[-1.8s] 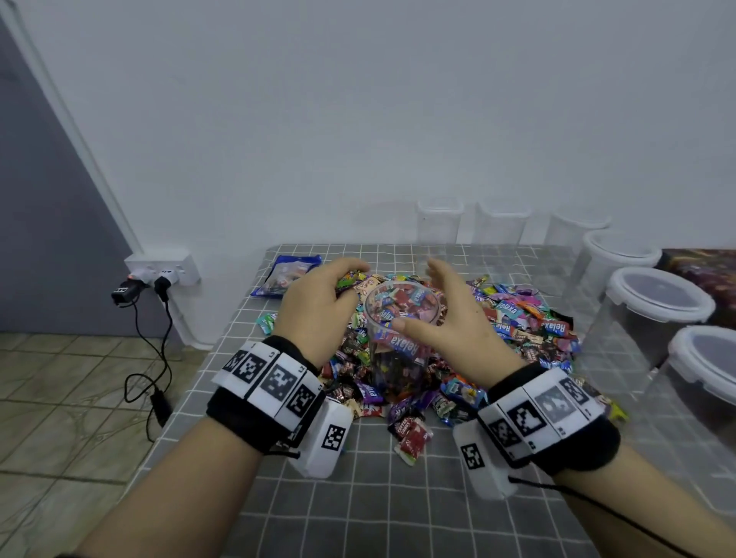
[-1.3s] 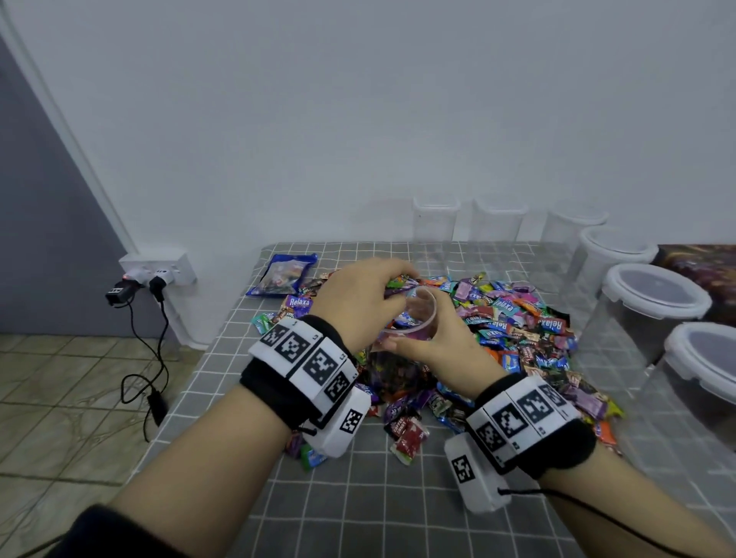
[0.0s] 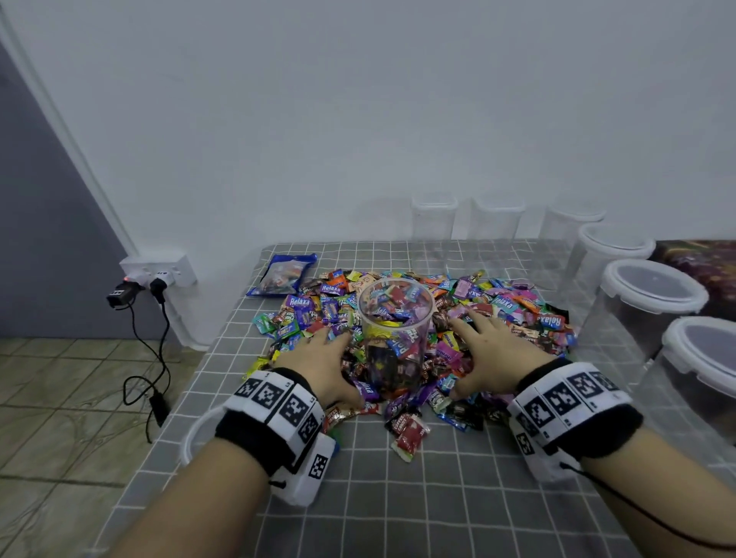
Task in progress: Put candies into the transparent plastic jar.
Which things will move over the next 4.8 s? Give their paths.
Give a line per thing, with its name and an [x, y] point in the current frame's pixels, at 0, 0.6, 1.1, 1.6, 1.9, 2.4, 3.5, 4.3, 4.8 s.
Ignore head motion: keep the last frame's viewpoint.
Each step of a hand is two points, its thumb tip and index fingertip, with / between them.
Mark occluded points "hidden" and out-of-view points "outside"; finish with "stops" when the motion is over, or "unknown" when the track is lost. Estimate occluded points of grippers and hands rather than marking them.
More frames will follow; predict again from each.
handful of wrapped candies with red wrapper: hidden hidden hidden [459, 328] [476, 275] [400, 279] hidden hidden hidden
handful of wrapped candies with dark wrapper: hidden hidden hidden [333, 341] [329, 335] [318, 308] [396, 268] [400, 291] hidden
left hand: [363, 404]/[352, 331] [355, 394]/[357, 355] [341, 367]/[332, 368] [340, 335]/[332, 341] [338, 326]/[329, 324] [330, 299]/[319, 297] [405, 270]/[403, 278] [410, 275]/[420, 265] [362, 323]/[335, 273]
right hand: [447, 394]/[447, 313] [445, 398]/[434, 347] [454, 367]/[444, 361] [459, 332]/[455, 335] [461, 274]/[453, 278] [392, 274]/[384, 278] [378, 335]/[405, 281] [380, 341]/[404, 281] [430, 363]/[443, 294]

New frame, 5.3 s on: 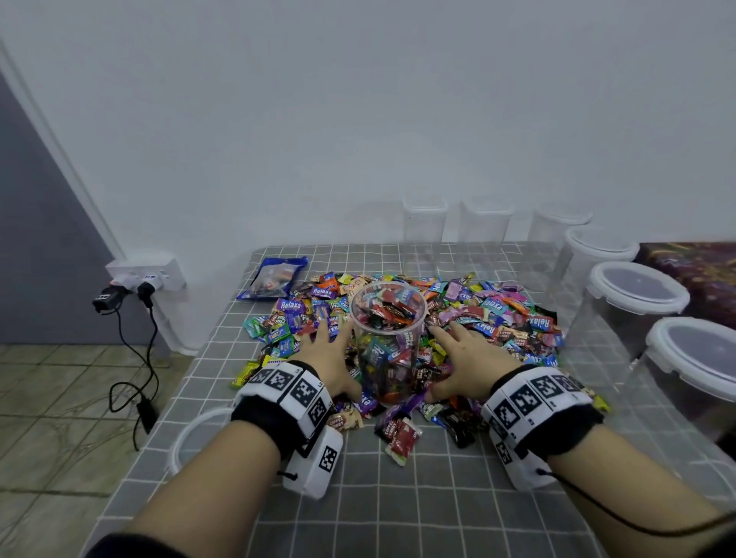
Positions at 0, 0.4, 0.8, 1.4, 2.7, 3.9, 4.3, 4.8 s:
handful of wrapped candies with yellow wrapper: hidden hidden hidden [339, 340] [347, 266] hidden hidden hidden
handful of mixed wrapped candies: hidden hidden hidden [438, 340] [408, 305] hidden hidden hidden
left hand: [358, 399]/[352, 323] [362, 406]/[349, 366] [346, 385]/[348, 373] [340, 345]/[344, 347] [359, 278]/[360, 280] [335, 276]/[350, 271] [350, 386]/[348, 325] [359, 426]/[359, 353]
right hand: [423, 398]/[426, 321] [421, 405]/[409, 349] [425, 377]/[421, 361] [439, 342]/[441, 341] [392, 304]/[403, 302] [390, 350]/[397, 299] [435, 381]/[435, 320] [436, 423]/[418, 349]

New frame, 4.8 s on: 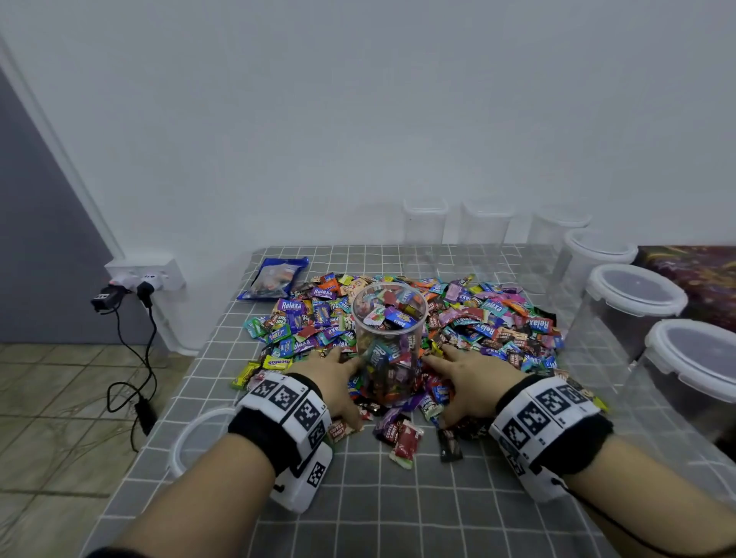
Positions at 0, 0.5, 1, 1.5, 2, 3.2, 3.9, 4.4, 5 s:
handful of wrapped candies with pink wrapper: hidden [435, 380] [445, 364] [454, 316] [383, 293] hidden hidden hidden hidden
handful of mixed wrapped candies: hidden hidden hidden [336, 321] [337, 294] [401, 299] [406, 308] [403, 310] hidden
left hand: [360, 426]/[360, 354] [346, 392]/[351, 386] [335, 361]/[347, 363] [335, 316]/[344, 317] [340, 287]/[348, 284] [406, 293]/[417, 286] [403, 299]/[407, 295] [406, 296]/[412, 290] [385, 307]/[355, 277]
right hand: [437, 423]/[419, 350] [436, 380]/[433, 369] [447, 355]/[437, 346] [457, 311]/[453, 305] [387, 288]/[381, 275] [379, 342]/[397, 288] [379, 341]/[397, 289] [377, 342]/[397, 288] [435, 349]/[447, 313]

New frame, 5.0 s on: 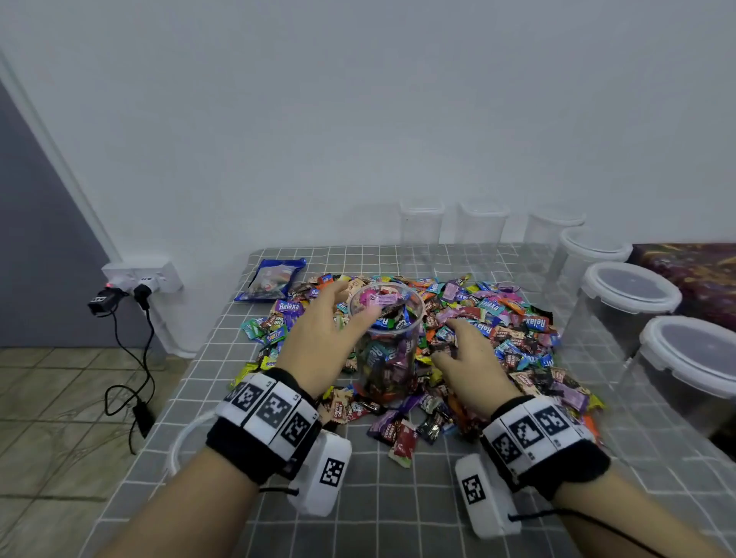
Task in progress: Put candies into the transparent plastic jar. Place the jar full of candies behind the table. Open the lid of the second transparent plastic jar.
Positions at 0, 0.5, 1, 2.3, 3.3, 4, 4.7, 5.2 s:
round clear plastic jar: [385, 342] [386, 340] [362, 265] [369, 233] [361, 235] stops
square clear plastic jar: [421, 235] [421, 235] [421, 235] [421, 235] [420, 225] [401, 361] [384, 381] [389, 359]
square white clip lid: [422, 206] [422, 206] [422, 206] [422, 206] [421, 194] [403, 304] [386, 324] [388, 315]
left hand: [381, 307]/[352, 277] [407, 349]/[372, 294] [386, 257]/[350, 230] [379, 200]/[343, 174] [430, 206]/[393, 186] [404, 349]/[385, 279] [400, 357]/[364, 296] [400, 348]/[374, 290]
right hand: [432, 348]/[444, 312] [434, 373]/[448, 342] [435, 372]/[449, 342] [433, 370]/[445, 340] [435, 375]/[446, 341] [434, 375]/[448, 342] [436, 376]/[449, 343] [432, 363]/[447, 339]

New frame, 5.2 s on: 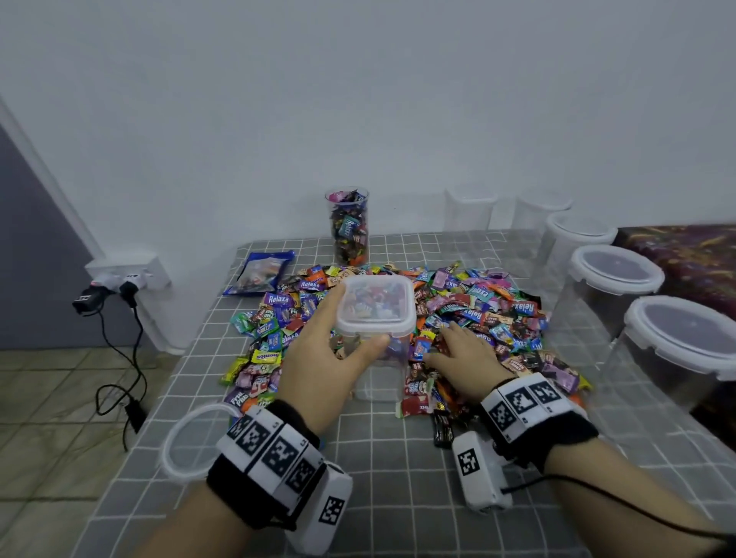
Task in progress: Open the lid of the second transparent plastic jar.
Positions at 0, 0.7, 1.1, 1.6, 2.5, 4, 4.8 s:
left hand: [389, 337]/[361, 279] [349, 282]/[354, 311] [352, 284]/[341, 309] [350, 301]/[340, 339] [355, 287]/[357, 301] [353, 289]/[347, 303] [383, 347]/[380, 255]
right hand: [423, 351]/[438, 327] [400, 278]/[405, 304] [398, 282]/[401, 284] [399, 287]/[409, 303] [386, 306]/[399, 309] [391, 294]/[413, 306] [377, 358]/[379, 296]

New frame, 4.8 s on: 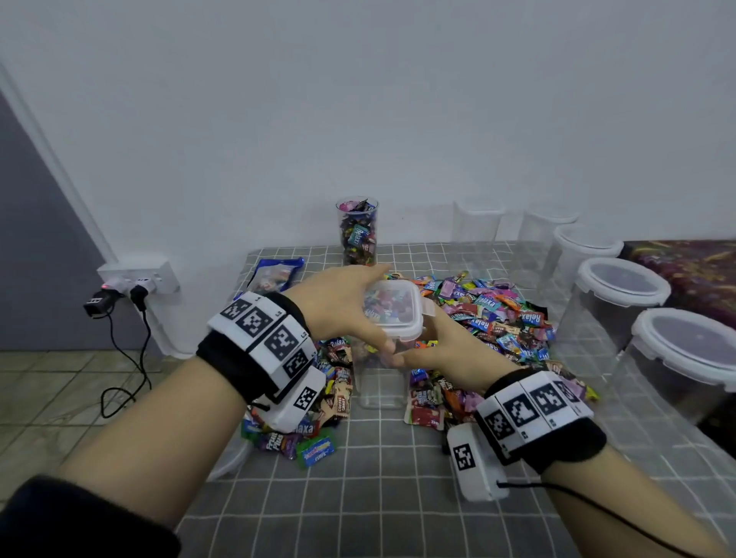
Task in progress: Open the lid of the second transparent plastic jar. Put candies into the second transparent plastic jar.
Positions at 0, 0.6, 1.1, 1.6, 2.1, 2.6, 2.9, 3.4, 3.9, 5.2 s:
square white clip lid: [389, 307] [211, 387] [223, 435] hidden hidden hidden hidden hidden hidden hidden
handful of wrapped candies with black and red wrappers: hidden hidden hidden hidden hidden hidden [421, 365] [440, 336] [446, 275] [378, 378]
handful of wrapped candies with tan wrapper: hidden hidden hidden hidden hidden hidden hidden [337, 335] [321, 284] [367, 266]
left hand: [396, 352]/[391, 263] [235, 443]/[218, 340] [235, 484]/[228, 391] [314, 419]/[307, 339] [341, 426]/[347, 340] [340, 390]/[347, 360] [343, 346]/[339, 351] [335, 331]/[322, 344] [332, 283]/[325, 291] [379, 275]/[376, 276]
right hand: [389, 364]/[389, 303] [391, 360]/[392, 301] [389, 360]/[394, 301] [428, 381]/[429, 318] [444, 436]/[419, 342] [425, 401]/[399, 345] [421, 373]/[409, 360] [438, 344]/[435, 342] [438, 279]/[436, 283] [376, 347]/[402, 279]

